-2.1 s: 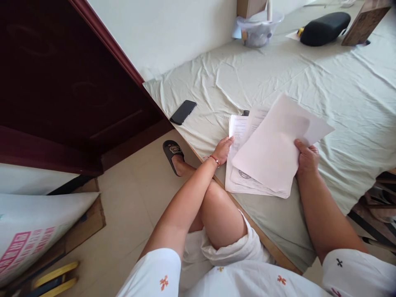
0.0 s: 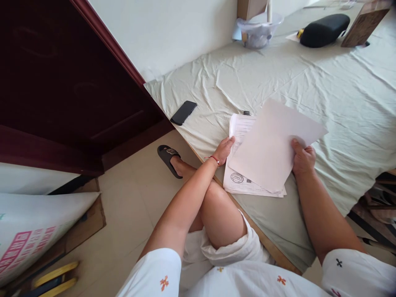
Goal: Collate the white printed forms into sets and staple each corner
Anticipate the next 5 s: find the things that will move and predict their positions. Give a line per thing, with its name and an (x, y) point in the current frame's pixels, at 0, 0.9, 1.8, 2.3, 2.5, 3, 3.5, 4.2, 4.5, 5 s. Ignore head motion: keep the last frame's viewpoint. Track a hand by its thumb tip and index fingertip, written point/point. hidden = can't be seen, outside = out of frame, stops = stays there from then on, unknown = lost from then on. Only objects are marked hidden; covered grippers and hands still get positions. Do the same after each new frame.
stack of white printed forms: (266, 152) (269, 154) (265, 155) (264, 156) (264, 157) (264, 158) (259, 155) (258, 162) (259, 165) (259, 165)
left hand: (239, 135)/(242, 137) (237, 136)/(240, 137) (239, 135)/(242, 139) (240, 136)/(243, 140) (244, 140)/(245, 140) (245, 144)/(244, 142) (242, 141)/(244, 138) (242, 135)/(246, 139) (244, 137)/(248, 142) (243, 136)/(248, 142)
right hand: (292, 140)/(294, 138) (300, 140)/(300, 137) (292, 142)/(292, 136) (288, 144)/(288, 137) (287, 145)/(288, 137) (284, 146)/(286, 140) (293, 140)/(296, 129) (255, 119)/(249, 121) (248, 120)/(243, 121) (248, 119)/(242, 121)

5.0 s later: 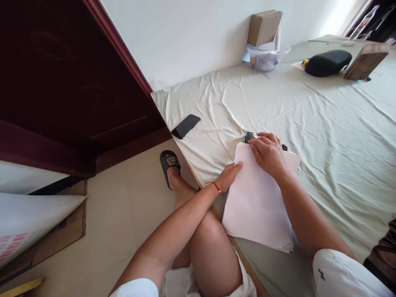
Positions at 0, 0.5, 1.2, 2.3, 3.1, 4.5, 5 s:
stack of white printed forms: (260, 196) (260, 198) (257, 197) (256, 193) (257, 188) (258, 200) (257, 201)
small dark stapler: (249, 137) (249, 137) (249, 137) hidden hidden (244, 145) (242, 147)
left hand: (245, 162)/(250, 167) (245, 162)/(251, 168) (248, 166)/(247, 167) (242, 160)/(243, 163) stops
right hand: (252, 145)/(246, 145) (247, 146)/(246, 150) (245, 146)/(244, 150) (236, 149)/(232, 150) (238, 141)/(238, 147) (242, 136)/(237, 132) (240, 137)/(237, 132)

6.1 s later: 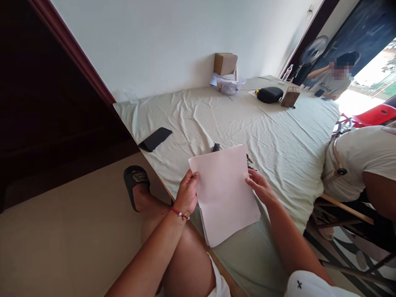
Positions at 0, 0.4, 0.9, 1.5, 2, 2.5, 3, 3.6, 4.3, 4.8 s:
stack of white printed forms: (225, 192) (226, 184) (225, 189) (227, 185) stops
left hand: (204, 172)/(202, 169) (206, 174)/(203, 171) (217, 188)/(216, 185) (214, 179)/(216, 180) (211, 176)/(212, 177) (203, 172)/(204, 174) (206, 173)/(208, 174) (201, 174)/(204, 173) (201, 170)/(200, 171) (205, 173)/(201, 176)
right hand: (247, 178)/(241, 170) (243, 179)/(240, 177) (239, 183)/(236, 184) (240, 185)/(238, 183) (243, 177)/(241, 173) (244, 177)/(241, 172) (243, 177)/(242, 170) (245, 176)/(244, 169) stops

